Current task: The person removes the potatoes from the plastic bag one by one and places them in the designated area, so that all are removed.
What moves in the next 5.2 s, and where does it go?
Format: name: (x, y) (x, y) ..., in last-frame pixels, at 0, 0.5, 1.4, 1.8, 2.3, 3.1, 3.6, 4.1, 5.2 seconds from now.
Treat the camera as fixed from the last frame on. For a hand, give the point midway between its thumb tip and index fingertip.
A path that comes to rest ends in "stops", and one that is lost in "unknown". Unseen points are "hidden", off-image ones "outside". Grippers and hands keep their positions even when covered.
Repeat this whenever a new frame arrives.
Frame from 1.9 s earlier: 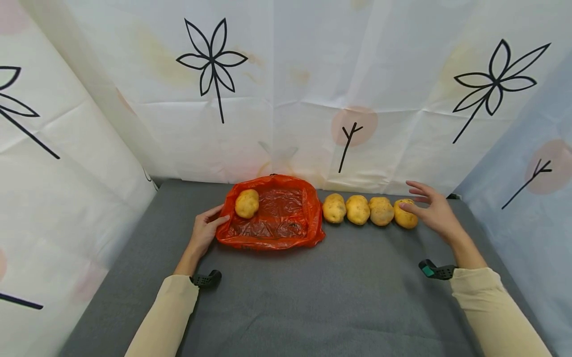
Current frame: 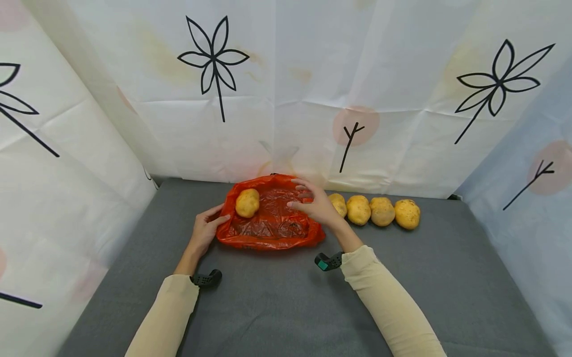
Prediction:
yellow potato: (248, 203) (248, 203) (248, 203) (248, 203) (248, 205) (256, 205) (267, 200) (285, 198) (353, 199)
right hand: (289, 192) (268, 197) (243, 195) (243, 196) (241, 199) (250, 201) (262, 197) (282, 196) (353, 195)

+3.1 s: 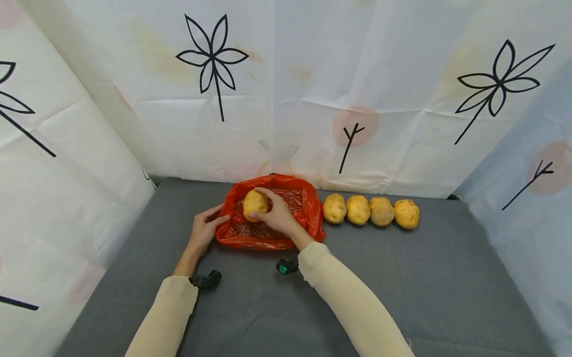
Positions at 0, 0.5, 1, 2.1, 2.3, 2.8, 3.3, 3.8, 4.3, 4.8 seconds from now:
yellow potato: (256, 205) (266, 201) (285, 199) (353, 200) (366, 201) (405, 201) (439, 206) (434, 214) stops
right hand: (249, 201) (261, 197) (281, 196) (353, 196) (368, 196) (409, 195) (442, 199) (438, 205) (437, 206) (433, 206)

